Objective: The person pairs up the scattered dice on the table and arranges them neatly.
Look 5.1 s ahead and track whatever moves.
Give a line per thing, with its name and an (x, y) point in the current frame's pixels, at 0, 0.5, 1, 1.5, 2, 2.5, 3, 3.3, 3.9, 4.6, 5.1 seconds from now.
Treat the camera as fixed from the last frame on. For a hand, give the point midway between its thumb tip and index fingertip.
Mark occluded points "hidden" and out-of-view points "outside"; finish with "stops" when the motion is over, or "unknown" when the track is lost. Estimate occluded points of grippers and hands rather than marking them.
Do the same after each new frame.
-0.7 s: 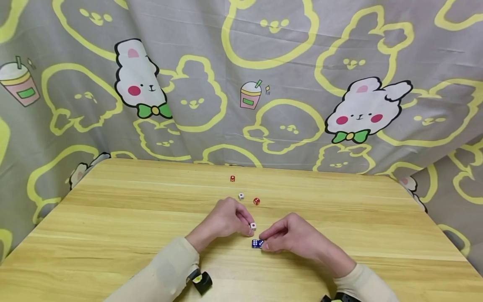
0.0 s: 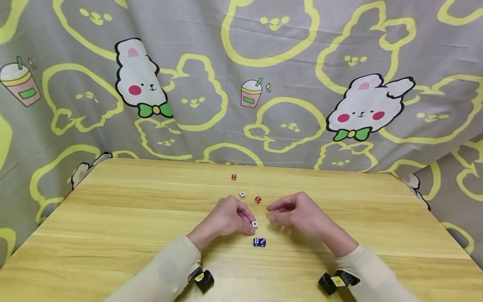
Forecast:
white die: (242, 195) (242, 195) (242, 195) (242, 195) (242, 195) (243, 194) (242, 195) (243, 195) (247, 189) (253, 190) (260, 196)
right hand: (269, 215) (264, 199) (259, 188) (248, 184) (244, 191) (242, 196) (243, 196) (243, 195) (246, 191) (253, 192) (260, 198)

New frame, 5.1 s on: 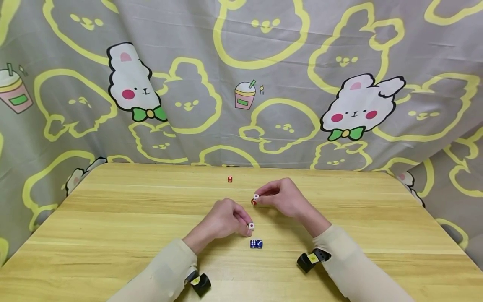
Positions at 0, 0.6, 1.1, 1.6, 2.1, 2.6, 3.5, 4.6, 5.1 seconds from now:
white die: (256, 197) (259, 207) (260, 219) (259, 225) stops
left hand: (251, 234) (251, 234) (251, 234) (251, 234) (251, 233) (252, 234) (251, 233) (248, 220) (242, 207)
right hand: (256, 199) (259, 209) (259, 222) (259, 229) stops

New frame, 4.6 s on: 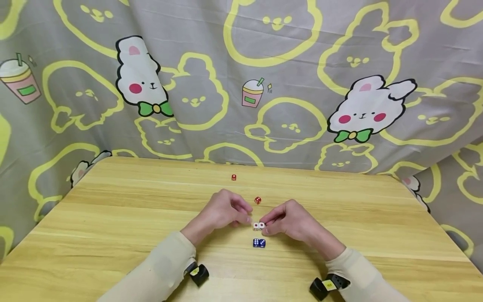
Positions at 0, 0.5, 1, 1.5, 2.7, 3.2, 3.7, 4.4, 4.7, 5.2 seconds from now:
red die: (234, 178) (234, 178) (234, 178) (234, 178) (234, 177) (232, 176) (233, 178) (242, 185) (245, 191) (248, 200)
left hand: (252, 219) (246, 206) (237, 189) (235, 178) (236, 179) (234, 178) (234, 180) (243, 187) (246, 193) (249, 203)

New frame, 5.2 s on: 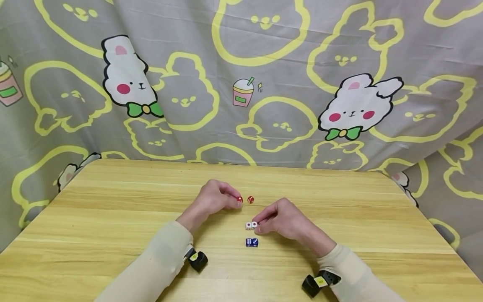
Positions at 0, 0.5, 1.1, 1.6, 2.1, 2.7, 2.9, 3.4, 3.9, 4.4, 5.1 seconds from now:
red die: (240, 200) (245, 207) (248, 212) stops
left hand: (241, 203) (247, 211) (248, 216) stops
right hand: (254, 229) (254, 229) (254, 230) (254, 229) (255, 226) (257, 203) stops

